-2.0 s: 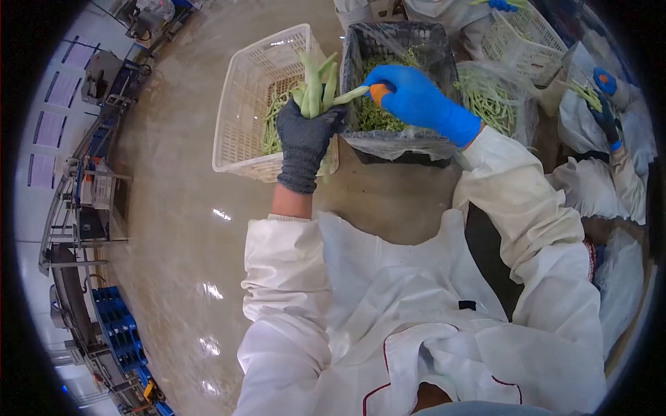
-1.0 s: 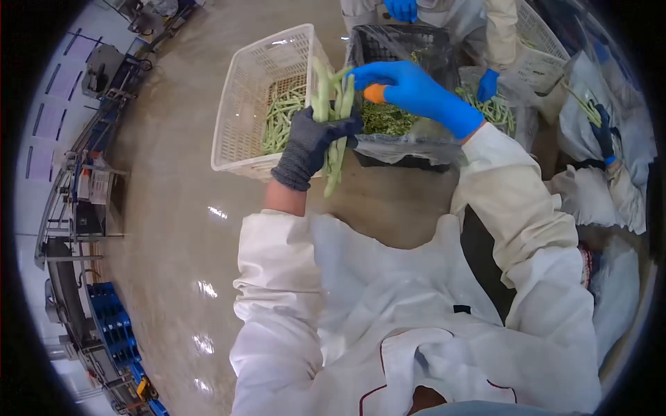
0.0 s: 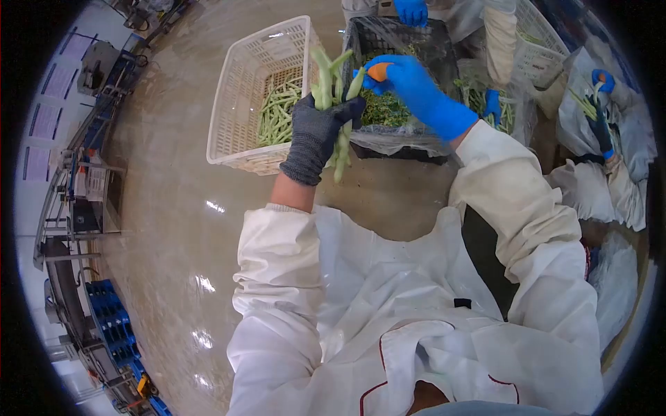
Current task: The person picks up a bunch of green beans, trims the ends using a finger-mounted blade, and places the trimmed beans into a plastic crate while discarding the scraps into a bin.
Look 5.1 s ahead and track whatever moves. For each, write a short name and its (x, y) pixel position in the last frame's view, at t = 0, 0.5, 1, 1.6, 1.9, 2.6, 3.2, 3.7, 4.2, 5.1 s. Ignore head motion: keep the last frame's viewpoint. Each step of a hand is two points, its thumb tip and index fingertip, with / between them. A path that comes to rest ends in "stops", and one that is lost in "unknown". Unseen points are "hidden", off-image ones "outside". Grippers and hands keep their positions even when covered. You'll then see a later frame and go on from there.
bunch of green beans: (333, 104) (246, 111) (222, 111) (336, 99) (337, 100) (211, 117) (332, 113) (312, 106) (313, 104) (282, 96)
left hand: (355, 104)/(348, 99) (229, 89)/(234, 87) (235, 88)/(228, 84) (350, 112)/(337, 101) (352, 116)/(336, 103) (224, 96)/(210, 97) (355, 122)/(367, 109) (340, 107)/(338, 99) (336, 95)/(337, 85) (291, 73)/(290, 56)
right hand: (377, 70)/(364, 74) (415, 98)/(399, 82) (378, 93)/(373, 87) (361, 112)/(356, 102) (366, 110)/(361, 103) (424, 80)/(414, 65) (381, 79)/(352, 56) (390, 93)/(386, 86) (372, 95)/(360, 99) (366, 92)/(352, 85)

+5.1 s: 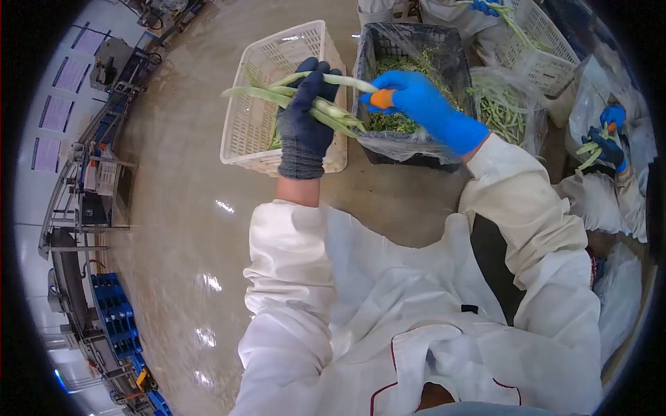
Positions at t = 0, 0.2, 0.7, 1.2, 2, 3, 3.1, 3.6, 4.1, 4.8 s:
bunch of green beans: (300, 101) (267, 107) (334, 99) (336, 106) (337, 112) (355, 106) (346, 106) (325, 88) (355, 101) (286, 106)
left hand: (309, 78)/(308, 62) (287, 85)/(279, 74) (357, 108)/(354, 97) (366, 104)/(365, 90) (364, 113)/(371, 99) (370, 130)/(367, 121) (356, 126)/(351, 120) (343, 93)/(333, 82) (378, 114)/(376, 100) (285, 85)/(284, 71)
right hand: (382, 99)/(368, 92) (404, 84)/(396, 75) (389, 103)/(375, 87) (392, 99)/(382, 98) (396, 89)/(376, 72) (417, 65)/(410, 56) (420, 67)/(413, 59) (425, 66)/(417, 71) (391, 99)/(384, 101) (367, 120)/(351, 109)

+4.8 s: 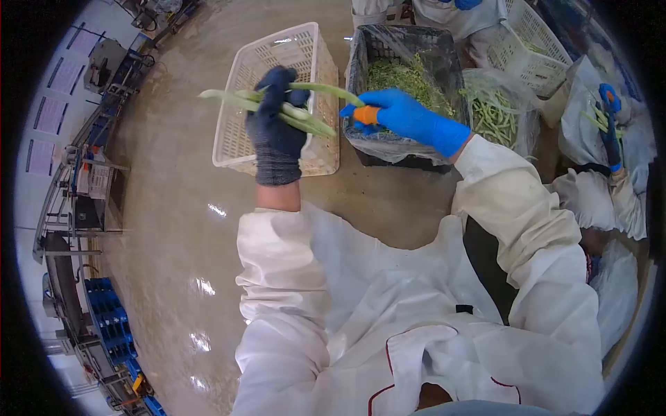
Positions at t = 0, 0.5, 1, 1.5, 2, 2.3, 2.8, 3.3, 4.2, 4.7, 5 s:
bunch of green beans: (279, 107) (338, 106) (330, 106) (295, 103) (314, 116) (353, 125) (348, 126) (352, 121) (298, 110) (278, 112) (359, 120)
left hand: (278, 86)/(277, 72) (355, 122)/(349, 111) (354, 119)/(348, 111) (321, 87)/(321, 76) (337, 105)/(343, 97) (374, 143)/(377, 136) (355, 142)/(349, 138) (375, 124)/(369, 117) (290, 81)/(295, 74) (287, 90)/(271, 79) (372, 128)/(365, 105)
right hand: (360, 121)/(344, 110) (380, 115)/(369, 107) (395, 103)/(387, 100) (385, 109)/(379, 112) (403, 80)/(386, 59) (388, 89)/(365, 67) (404, 48)/(395, 46) (388, 107)/(373, 101) (408, 105)/(389, 94) (391, 114)/(385, 110) (385, 121)/(386, 114)

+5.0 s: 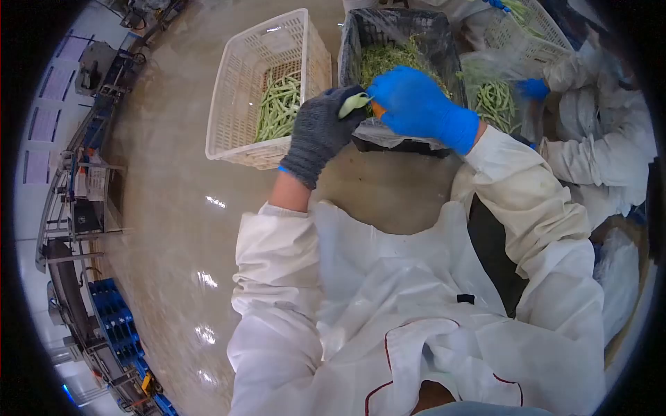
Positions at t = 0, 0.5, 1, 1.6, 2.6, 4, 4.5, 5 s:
bunch of green beans: (350, 105) (233, 100) (293, 99) (324, 101) (344, 116) (347, 116) (337, 116) (227, 112)
left hand: (363, 113)/(355, 89) (224, 78)/(216, 75) (297, 70)/(296, 64) (342, 74)/(343, 71) (374, 122)/(364, 109) (371, 128)/(363, 120) (360, 99)/(358, 91) (237, 94)/(233, 96)
right hand: (378, 105)/(379, 99) (416, 98)/(409, 89) (353, 109)/(335, 100) (356, 119)/(349, 112) (370, 104)/(358, 92) (385, 104)/(374, 100) (385, 82)/(371, 86) (414, 61)/(407, 42)

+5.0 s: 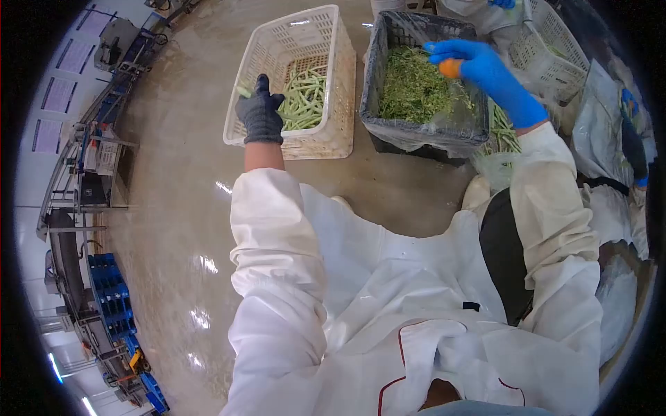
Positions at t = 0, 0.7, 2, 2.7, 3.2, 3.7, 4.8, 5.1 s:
bunch of green beans: (253, 98) (373, 104) (333, 99) (369, 109) (268, 84) (371, 104) (306, 87) (325, 87)
left hand: (265, 81)/(260, 82) (393, 119)/(381, 118) (313, 59)/(332, 39) (388, 100)/(393, 88) (281, 75)/(274, 83) (390, 110)/(380, 114) (289, 52)/(315, 53) (302, 51)/(330, 50)
right hand: (444, 69)/(439, 49) (403, 100)/(392, 90) (394, 115)/(380, 113) (409, 123)/(395, 118) (455, 48)/(448, 34) (395, 96)/(375, 85) (434, 88)/(428, 83) (393, 99)/(372, 88)

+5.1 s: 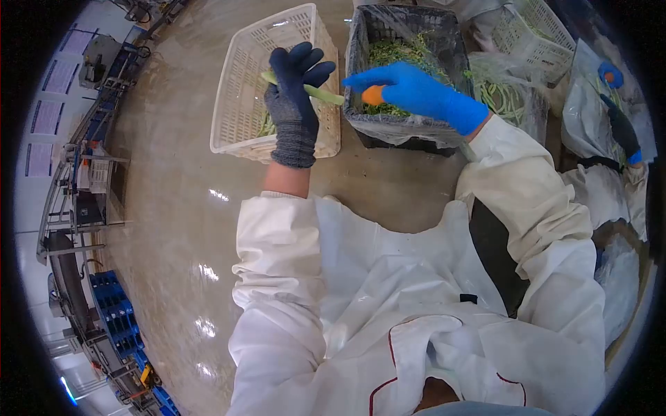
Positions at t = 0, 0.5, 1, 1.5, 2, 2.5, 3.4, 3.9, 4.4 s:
bunch of green beans: (304, 88) (354, 81) (344, 70) (355, 87) (363, 78) (311, 77) (343, 85) hidden hidden
left hand: (276, 55)/(306, 50) (365, 97)/(343, 63) (360, 79)/(356, 70) (356, 100)/(350, 88) (369, 89)/(366, 82) (293, 64)/(316, 58) (340, 87)/(345, 72) (303, 82)/(298, 63) (356, 120)/(356, 102)
right hand: (374, 95)/(352, 85) (388, 83)/(374, 72) (382, 75)/(361, 69) (394, 77)/(371, 59) (385, 70)/(373, 64) (387, 75)/(376, 65) (380, 107)/(368, 106) (399, 39)/(387, 27) (506, 122)/(506, 120)

